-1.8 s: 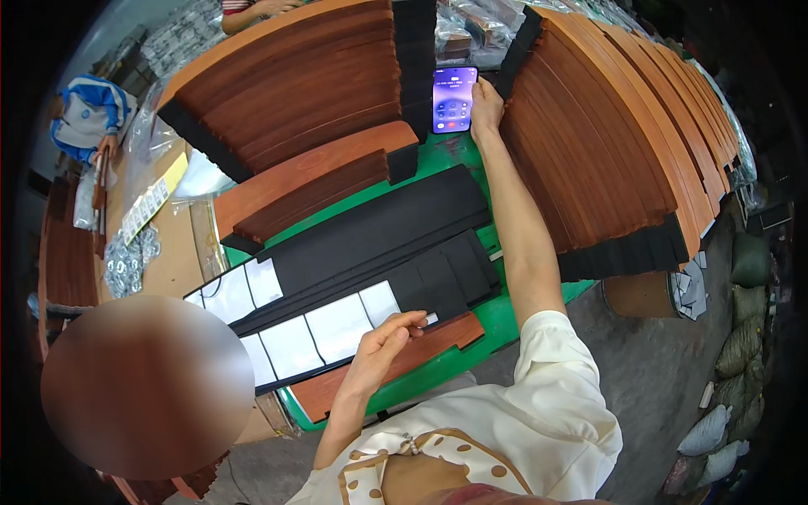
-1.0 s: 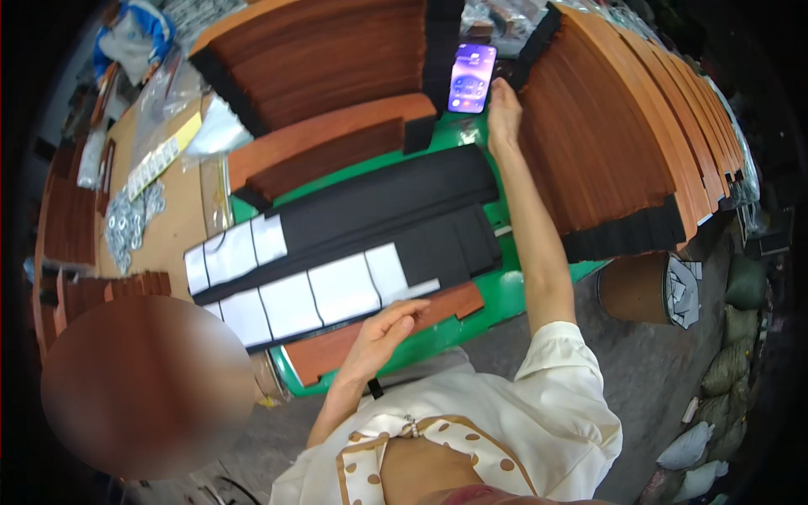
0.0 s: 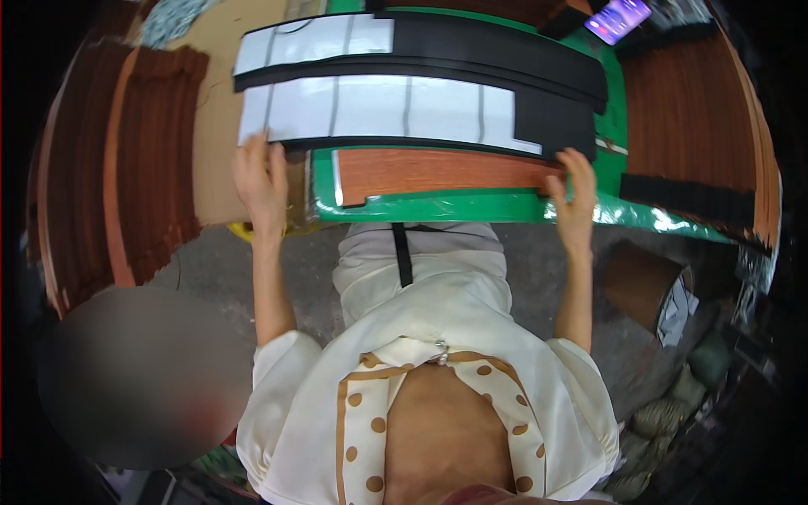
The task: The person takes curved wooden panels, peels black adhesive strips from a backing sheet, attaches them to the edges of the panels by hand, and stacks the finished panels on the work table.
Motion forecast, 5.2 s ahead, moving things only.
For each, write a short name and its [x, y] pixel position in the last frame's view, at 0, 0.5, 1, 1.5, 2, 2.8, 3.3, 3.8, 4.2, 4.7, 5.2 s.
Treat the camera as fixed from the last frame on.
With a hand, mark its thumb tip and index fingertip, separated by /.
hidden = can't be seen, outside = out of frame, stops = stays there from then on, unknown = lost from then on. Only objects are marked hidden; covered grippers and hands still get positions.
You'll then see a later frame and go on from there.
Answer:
notched wooden panel: [444, 172] [447, 174] [450, 172] [461, 169] [460, 172] [444, 159] [451, 174] stops
notched wooden panel: hidden hidden hidden hidden hidden [104, 186] [111, 141] [373, 94] [469, 197] [437, 157] [450, 155]
left hand: [283, 150]/[271, 131] [355, 215]/[348, 177] [339, 214]/[339, 187] [335, 205]/[331, 179] [341, 182]/[330, 157] [307, 198]/[306, 186] [125, 217]/[104, 212] [297, 208]/[273, 168] [395, 227]/[392, 176] [349, 189]/[331, 156] [359, 174]/[344, 146]
right hand: [551, 178]/[561, 157] [531, 199]/[552, 176] [536, 208]/[548, 178] [552, 199]/[568, 172] [567, 199]/[574, 181] [569, 197]/[568, 191] [536, 189]/[534, 184] [498, 206]/[491, 198] [489, 209]/[480, 189] [489, 174]/[487, 153] [491, 170]/[492, 142]

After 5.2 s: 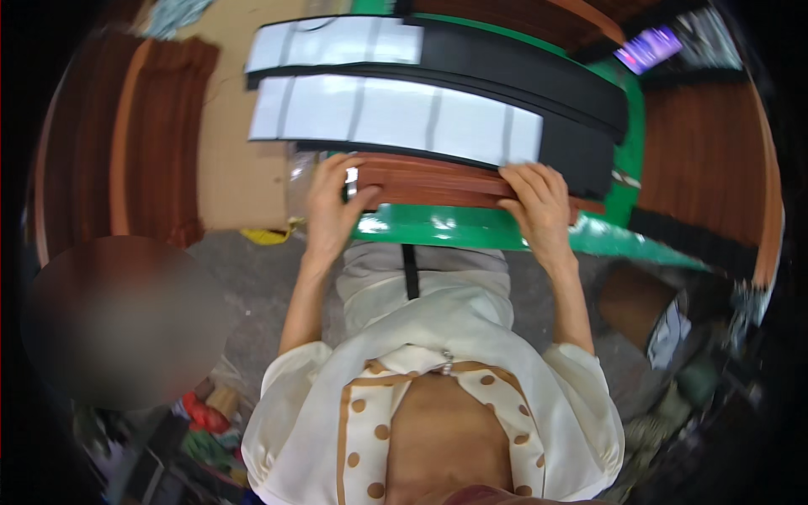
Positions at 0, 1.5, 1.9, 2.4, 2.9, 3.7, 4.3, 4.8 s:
notched wooden panel: [467, 179] [474, 204] stops
black adhesive strip: hidden hidden hidden [411, 34] [435, 43] [397, 253] [385, 192] [385, 192]
left hand: [371, 190]/[358, 160] [333, 189]/[329, 170] [368, 84]/[372, 67] [421, 89]/[417, 72] [398, 54]/[400, 47] [389, 266]/[387, 251] [377, 207]/[371, 177] [381, 207]/[376, 183]
right hand: [507, 197]/[511, 170] [631, 176]/[629, 164] [444, 58]/[440, 56] [412, 34]/[411, 31] [440, 31]/[437, 31] [409, 265]/[406, 247] [407, 207]/[397, 190] [404, 206]/[393, 187]

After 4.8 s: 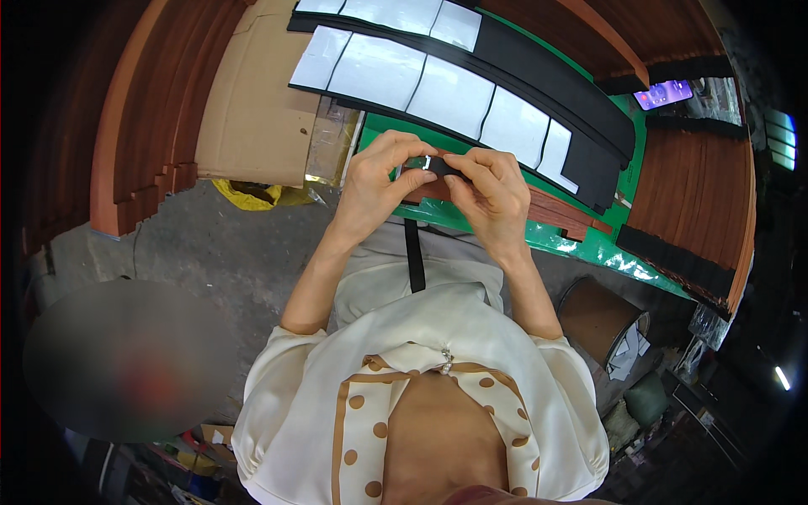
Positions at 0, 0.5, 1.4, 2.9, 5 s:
notched wooden panel: [538, 201] [538, 201] [542, 199] [515, 189] [517, 194]
black adhesive strip: hidden hidden hidden [580, 151] [593, 223]
left hand: [427, 178]/[429, 153] [428, 179]/[429, 155] [419, 176]/[437, 162] [535, 159]/[541, 153] [582, 226]/[586, 212]
right hand: [452, 182]/[451, 159] [451, 180]/[449, 160] [457, 187]/[460, 168] [589, 166]/[585, 162] [597, 231]/[603, 220]

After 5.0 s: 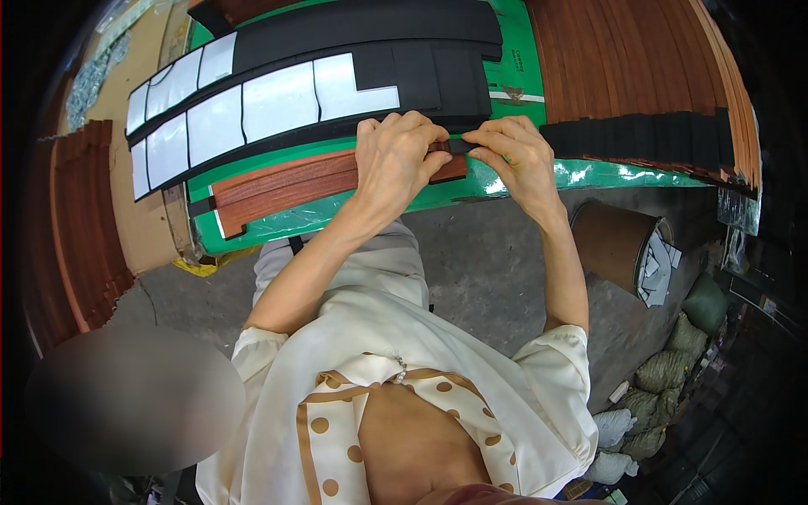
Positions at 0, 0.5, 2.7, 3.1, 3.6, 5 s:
notched wooden panel: [331, 170] [331, 170] [374, 155] [320, 181] [316, 176] [285, 165]
notched wooden panel: hidden hidden [44, 254] [44, 254] [44, 254] [55, 239]
black adhesive strip: [201, 207] [201, 207] [201, 207] [230, 213] hidden hidden
black adhesive strip: [460, 146] [459, 147] [467, 143] [488, 151] hidden hidden
left hand: [444, 159]/[440, 139] [450, 159]/[443, 138] [337, 172]/[356, 142] [205, 209]/[215, 200] [228, 228]/[219, 214] [84, 290]/[67, 296]
right hand: [474, 154]/[471, 137] [474, 153]/[472, 136] [488, 136]/[489, 130] [505, 143]/[496, 133] [476, 163]/[479, 145] [428, 141]/[413, 130]

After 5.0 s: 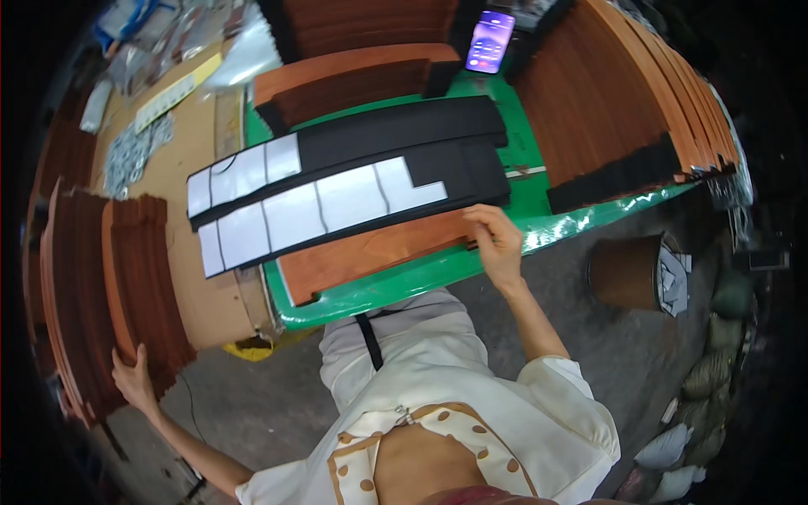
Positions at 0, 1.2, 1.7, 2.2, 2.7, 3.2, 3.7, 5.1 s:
notched wooden panel: [111, 288] [413, 251] [401, 250] [357, 259] [357, 259] [357, 259] [357, 259] [391, 246]
black adhesive strip: hidden hidden hidden [436, 180] [427, 186] [424, 186] [451, 190] [504, 217]
left hand: [139, 346]/[115, 346] [307, 305]/[307, 283] [290, 297]/[276, 265] [270, 266]/[269, 244] [446, 223]/[429, 213] [452, 223]/[425, 220] [436, 198]/[429, 194] [487, 232]/[483, 214]
right hand: [480, 224]/[470, 217] [420, 256]/[411, 244] [432, 254]/[427, 227] [469, 183]/[465, 171] [437, 188]/[440, 182] [436, 187]/[440, 185] [471, 194]/[472, 191] [515, 225]/[513, 209]

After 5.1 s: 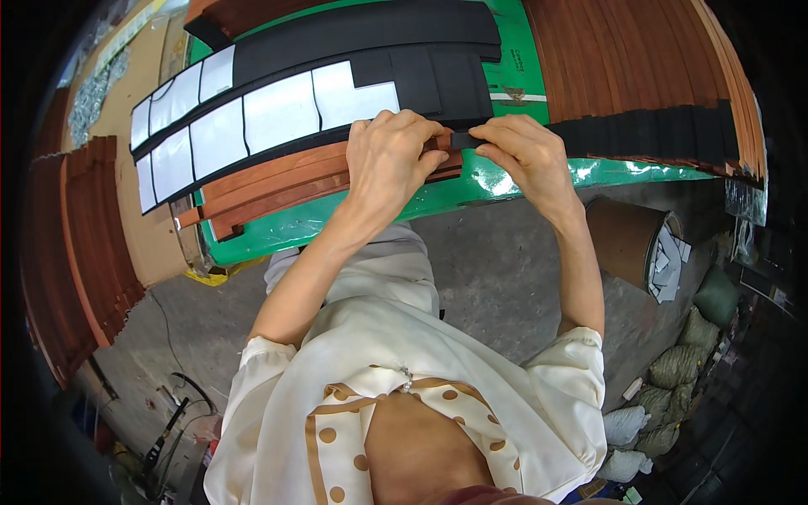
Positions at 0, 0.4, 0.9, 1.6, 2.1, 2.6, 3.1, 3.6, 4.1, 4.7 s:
notched wooden panel: [322, 169] [322, 169] [323, 170] [322, 169] [327, 171] [328, 174] [327, 172] [323, 174] [295, 169] [295, 169]
left hand: [440, 158]/[436, 134] [435, 156]/[434, 132] [437, 157]/[434, 130] [436, 157]/[440, 135] [434, 153]/[447, 141] [435, 155]/[447, 145] [437, 162]/[456, 144] [433, 159]/[453, 141] [177, 182]/[156, 159] [181, 166]/[180, 148]
right hand: [480, 152]/[479, 131] [473, 148]/[467, 129] [473, 149]/[466, 131] [477, 153]/[476, 125] [476, 150]/[476, 127] [477, 150]/[477, 131] [470, 143]/[483, 113] [476, 126]/[475, 109] [560, 107]/[563, 92] [290, 63]/[278, 61]

